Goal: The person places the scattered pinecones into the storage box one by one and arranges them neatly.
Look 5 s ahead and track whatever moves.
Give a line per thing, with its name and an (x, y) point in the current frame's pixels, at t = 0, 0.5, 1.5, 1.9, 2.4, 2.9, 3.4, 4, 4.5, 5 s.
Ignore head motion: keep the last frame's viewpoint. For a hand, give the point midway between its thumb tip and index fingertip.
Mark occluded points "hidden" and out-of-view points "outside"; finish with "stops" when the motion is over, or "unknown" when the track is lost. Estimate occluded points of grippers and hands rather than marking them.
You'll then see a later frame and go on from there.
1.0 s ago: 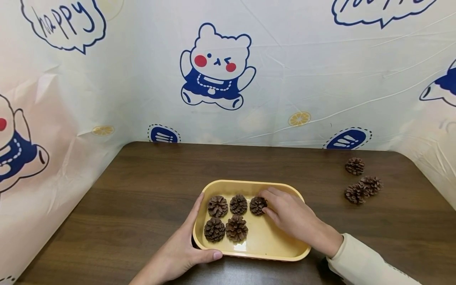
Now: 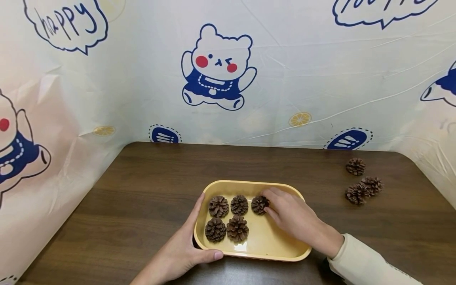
right hand: (256, 204) (256, 203) (256, 202) (256, 201) (262, 199) (272, 196) (291, 193) (317, 186) (337, 184) (345, 184)

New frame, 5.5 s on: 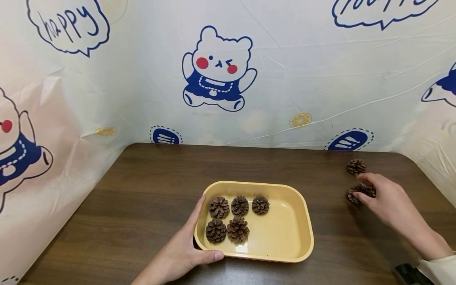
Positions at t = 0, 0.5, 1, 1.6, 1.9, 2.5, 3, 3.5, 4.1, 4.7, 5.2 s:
brown pinecone: (358, 195) (358, 195) (357, 194) (354, 195) (354, 196) (353, 197) (352, 195) (350, 192) (344, 190) (335, 189) (326, 193)
right hand: (350, 186) (351, 189) (352, 190) (353, 191) (353, 191) (352, 192) (349, 190) (345, 190) (339, 189) (331, 190) (320, 192)

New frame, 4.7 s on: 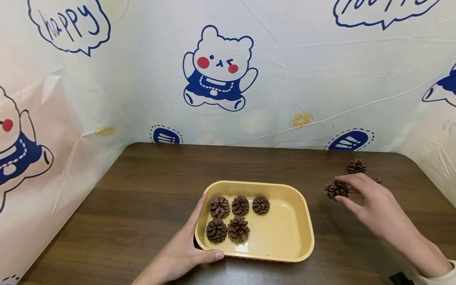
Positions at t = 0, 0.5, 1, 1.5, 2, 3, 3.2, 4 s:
brown pinecone: (336, 189) (327, 192) (313, 201) (297, 211) (286, 217) (269, 224) (268, 225) (262, 227)
right hand: (331, 190) (321, 192) (306, 200) (289, 212) (277, 218) (261, 224) (259, 224) (254, 226)

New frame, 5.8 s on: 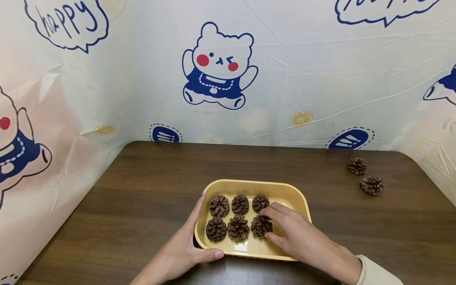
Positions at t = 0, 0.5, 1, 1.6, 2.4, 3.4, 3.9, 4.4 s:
right hand: (254, 225) (254, 225) (255, 224) (255, 223) (266, 218) (301, 198) (323, 188) (342, 182)

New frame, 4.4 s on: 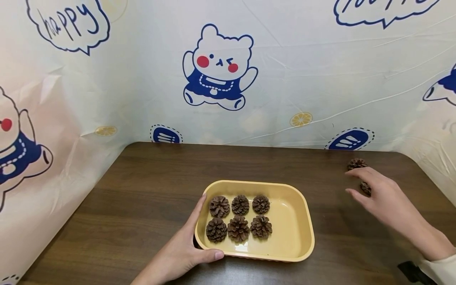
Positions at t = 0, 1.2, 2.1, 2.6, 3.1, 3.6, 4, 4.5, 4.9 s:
brown pinecone: (368, 188) (368, 188) (371, 185) (371, 186) (369, 186) (360, 182) (351, 182) (337, 185) (322, 188)
right hand: (342, 183) (366, 180) (372, 183) (370, 184) (367, 184) (356, 181) (348, 182) (332, 186) (319, 188)

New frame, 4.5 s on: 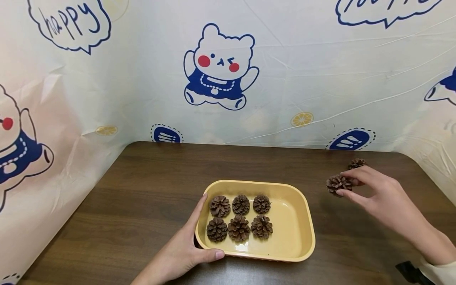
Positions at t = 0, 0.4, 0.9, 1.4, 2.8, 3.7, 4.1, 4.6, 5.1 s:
brown pinecone: (339, 185) (325, 188) (309, 194) (294, 199) (284, 205) stops
right hand: (332, 186) (320, 188) (303, 193) (287, 199) (275, 204) (275, 208) stops

